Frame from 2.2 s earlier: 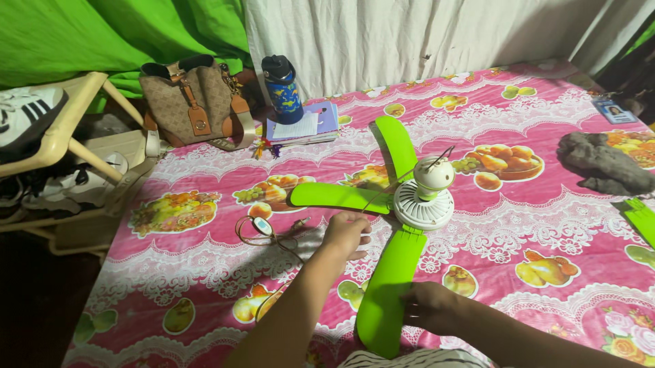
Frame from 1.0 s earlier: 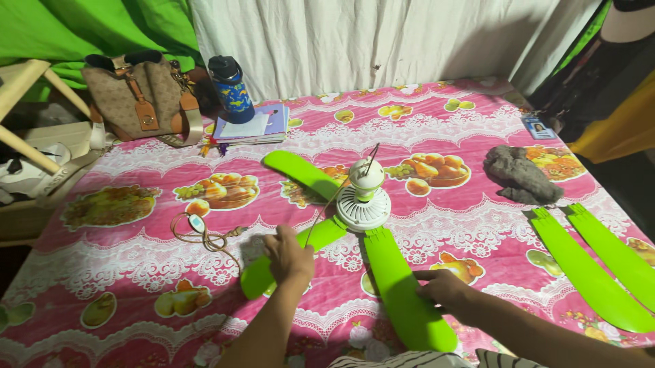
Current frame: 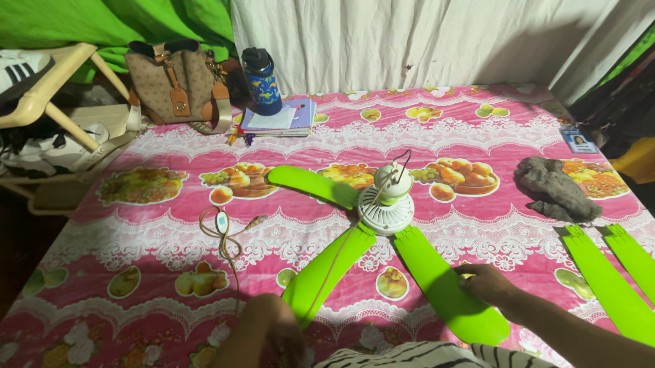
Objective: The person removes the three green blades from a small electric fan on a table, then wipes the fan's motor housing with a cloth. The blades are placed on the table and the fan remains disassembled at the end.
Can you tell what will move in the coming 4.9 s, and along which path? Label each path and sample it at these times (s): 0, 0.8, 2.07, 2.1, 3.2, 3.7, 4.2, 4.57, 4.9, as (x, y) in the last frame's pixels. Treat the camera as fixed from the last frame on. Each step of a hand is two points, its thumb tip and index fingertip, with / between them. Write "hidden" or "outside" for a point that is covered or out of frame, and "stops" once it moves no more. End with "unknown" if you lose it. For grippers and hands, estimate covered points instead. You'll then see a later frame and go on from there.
white fan motor housing with cord: (387, 203) (389, 204) (395, 202) (396, 202) (396, 200) (391, 203) (348, 212) stops
green fan blade: (446, 286) (455, 282) (446, 277) (446, 277) (441, 282) (449, 280) (408, 286) (408, 283) (402, 286)
green fan blade: (326, 274) (334, 284) hidden hidden (370, 246) (368, 258) (325, 272) (320, 276) (312, 287)
green fan blade: (312, 185) (311, 192) (313, 185) (312, 185) (317, 179) (308, 189) (266, 204) stops
left hand: (303, 338)/(305, 342) (279, 220)/(274, 219) (405, 223)/(386, 186) (405, 225)/(385, 186) (401, 226)/(394, 191) (400, 227)/(388, 195) (360, 235)/(341, 196) (354, 238)/(337, 194) (358, 219)/(346, 201)
right hand: (461, 282)/(450, 275) (464, 273)/(458, 265) (404, 246)/(426, 227) (405, 247)/(426, 228) (405, 253)/(423, 235) (405, 252)/(424, 231) (372, 275)/(384, 231) (385, 294)/(398, 241) (390, 304)/(391, 242)

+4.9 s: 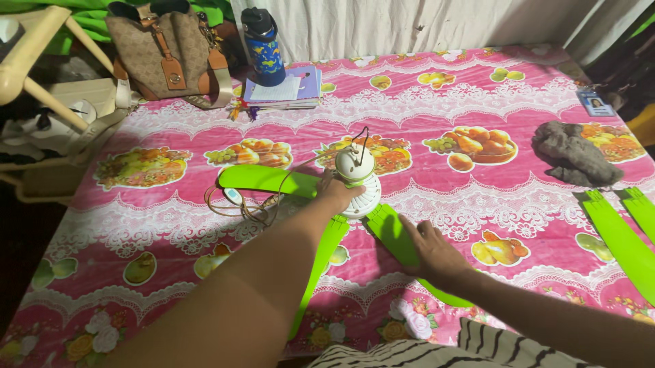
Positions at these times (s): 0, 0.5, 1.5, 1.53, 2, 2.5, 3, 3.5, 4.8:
green fan blade: (416, 256) (413, 261) (416, 248) (416, 248) (427, 238) (431, 235) (425, 249) stops
green fan blade: (321, 262) (339, 235) (341, 240) (341, 240) (342, 248) (342, 252) (342, 241) (333, 255) (334, 255)
left hand: (366, 193)/(351, 175) (368, 214)/(341, 164) (368, 208)/(355, 166) (368, 208)/(355, 166) (367, 206)/(350, 164) (368, 205)/(348, 167) (367, 205)/(348, 170) (366, 204)/(350, 173) (365, 206)/(353, 168)
right hand: (403, 274)/(402, 214) (382, 255)/(396, 205) (383, 250)/(399, 198) (382, 250)/(400, 198) (391, 249)/(398, 193) (393, 242)/(398, 190) (382, 250)/(398, 199) (386, 245)/(398, 200) (395, 249)/(398, 198)

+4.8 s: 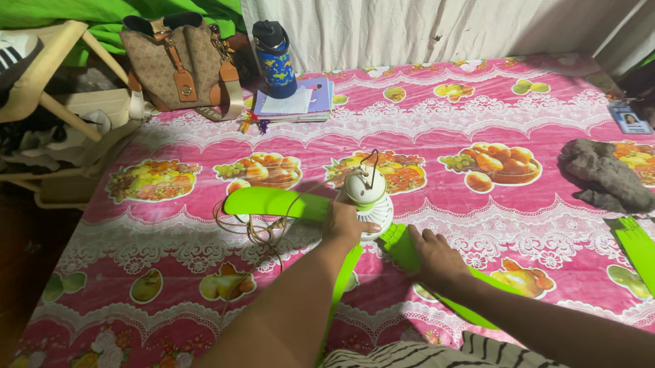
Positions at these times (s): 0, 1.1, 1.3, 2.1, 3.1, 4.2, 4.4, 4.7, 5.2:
white fan motor housing with cord: (366, 204) (356, 202) (349, 200) (349, 200) (349, 200) (371, 207) (369, 204) (364, 194) (369, 190)
green fan blade: (442, 278) (483, 290) (486, 298) (590, 267) (595, 283) (604, 268) stops
green fan blade: (341, 286) (307, 321) (311, 284) (311, 284) (311, 284) (315, 305) (312, 304) (341, 303) (398, 299)
green fan blade: (276, 202) (269, 197) (266, 193) (266, 193) (266, 193) (289, 198) (286, 197) (278, 211) (290, 237)
left hand: (377, 232)/(364, 190) (381, 220)/(330, 194) (439, 235)/(423, 239) (570, 228)/(551, 233) (551, 283)/(546, 275) (312, 246)/(314, 235) (300, 250)/(301, 239) (306, 250)/(312, 235) (303, 278)/(272, 251)
right hand: (407, 280)/(412, 223) (441, 259)/(478, 216) (465, 256)/(474, 254) (599, 316)/(631, 258) (595, 321)/(622, 283) (343, 282)/(326, 284) (343, 278)/(332, 277) (366, 272)/(359, 266) (407, 262)/(397, 258)

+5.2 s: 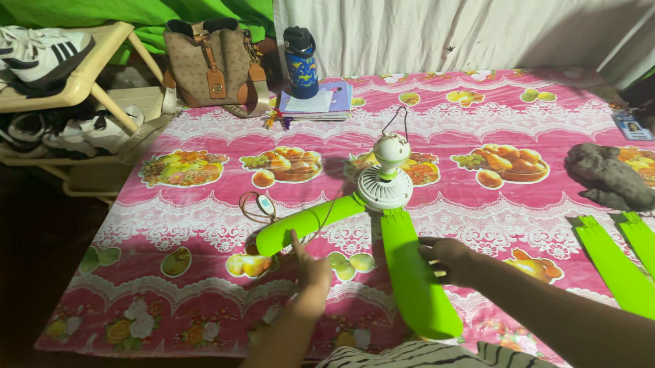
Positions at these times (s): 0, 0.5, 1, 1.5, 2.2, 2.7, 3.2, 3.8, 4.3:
white fan motor housing with cord: (386, 180) (393, 170) (397, 175) (398, 178) (403, 176) (406, 171) stops
green fan blade: (414, 276) (440, 256) (461, 254) (457, 254) (461, 247) (456, 248) (455, 243) (459, 244) (463, 243)
green fan blade: (309, 222) (322, 222) (340, 245) (341, 249) (365, 232) (381, 212) (349, 212) (387, 211) (387, 212)
left hand: (321, 260)/(292, 233) (328, 274)/(335, 241) (262, 256)/(263, 253) (301, 215)/(297, 210) (400, 187)/(378, 162) (406, 191)/(395, 157) (409, 187)/(402, 159) stops
right hand: (421, 247)/(411, 244) (438, 229)/(428, 227) (460, 234)/(457, 233) (456, 252)/(461, 239) (419, 225)/(433, 195) (412, 226)/(434, 205) (412, 223)/(434, 205) (412, 220)/(433, 204) (414, 217)/(433, 206)

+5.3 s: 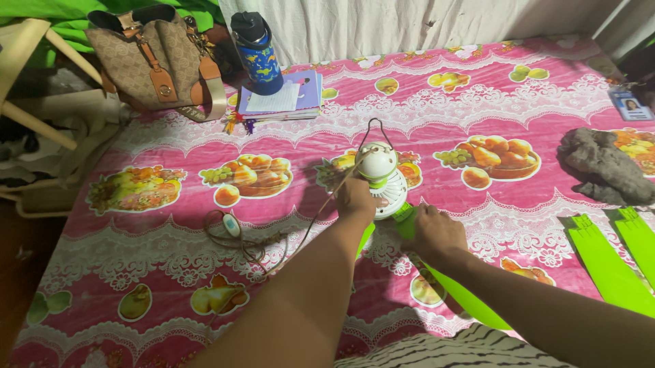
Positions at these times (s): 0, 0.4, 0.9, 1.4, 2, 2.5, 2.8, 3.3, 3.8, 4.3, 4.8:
green fan blade: (452, 274) (458, 259) (465, 281) (452, 307) (451, 268) (557, 297) (548, 293) (546, 292) hidden hidden hidden
green fan blade: (364, 239) (372, 242) (359, 261) (335, 291) (335, 291) (335, 291) (335, 291) (335, 291) (335, 291) (323, 302) (378, 308)
left hand: (385, 204)/(369, 179) (388, 207)/(372, 182) (385, 208)/(366, 176) (425, 244)/(422, 243) (425, 226)/(426, 225) (484, 258)/(477, 251) (491, 263)/(482, 258) (479, 266)/(472, 262) (394, 259)/(389, 247) (316, 255)/(324, 240) (335, 248)/(337, 224)
right hand: (400, 250)/(421, 214) (408, 248)/(427, 210) (423, 247)/(444, 221) (418, 258)/(438, 220) (447, 333)/(490, 274) (542, 335)/(586, 305) (542, 330)/(578, 300) (540, 326)/(574, 297) (427, 275)/(442, 252) (347, 280)/(335, 280) (403, 286)/(395, 273)

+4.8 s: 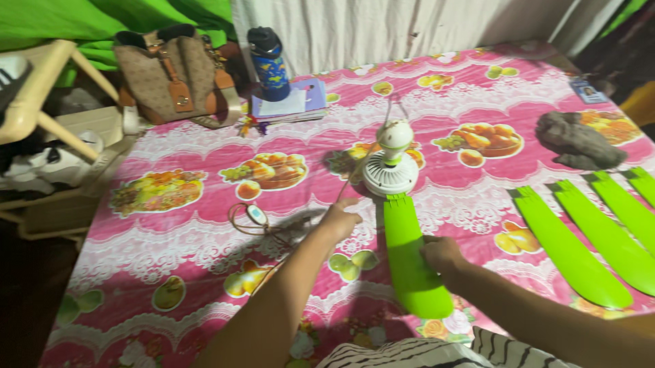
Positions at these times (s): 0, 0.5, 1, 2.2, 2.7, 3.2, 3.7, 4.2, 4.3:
white fan motor housing with cord: (391, 166) (395, 162) (391, 162) (391, 184) (396, 184) (391, 184) stops
green fan blade: (411, 257) (480, 221) (482, 202) (501, 195) (503, 195) (504, 190) (505, 190) (497, 217) (487, 230)
left hand: (360, 220)/(357, 201) (371, 189)/(359, 179) (397, 188)/(379, 164) (399, 214)/(379, 174) (402, 216)/(388, 174) (401, 215)/(388, 172) (396, 215)/(381, 177) (410, 213)/(381, 181) (412, 214)/(378, 184)
right hand: (422, 251)/(413, 243) (477, 213)/(472, 204) (451, 206)/(450, 186) (445, 225)/(444, 190) (449, 231)/(445, 191) (447, 230)/(441, 187) (444, 232)/(438, 189) (441, 244)/(439, 204) (431, 236)/(437, 212)

